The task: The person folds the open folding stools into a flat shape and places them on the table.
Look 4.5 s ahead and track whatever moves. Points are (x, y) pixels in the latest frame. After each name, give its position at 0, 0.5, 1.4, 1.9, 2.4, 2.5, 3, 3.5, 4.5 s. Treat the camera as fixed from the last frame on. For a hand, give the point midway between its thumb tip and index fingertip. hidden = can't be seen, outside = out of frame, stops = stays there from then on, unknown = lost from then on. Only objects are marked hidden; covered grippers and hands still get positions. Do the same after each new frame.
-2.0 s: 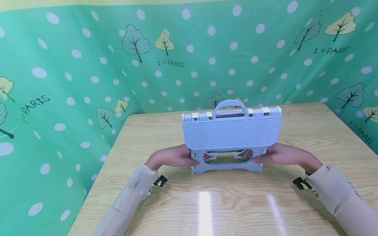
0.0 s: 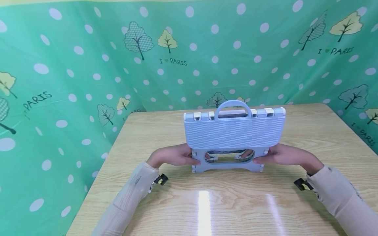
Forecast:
left hand: (203, 156) (203, 156) (204, 156) (199, 151) (201, 149) stops
right hand: (250, 152) (249, 151) (251, 149) (259, 141) stops

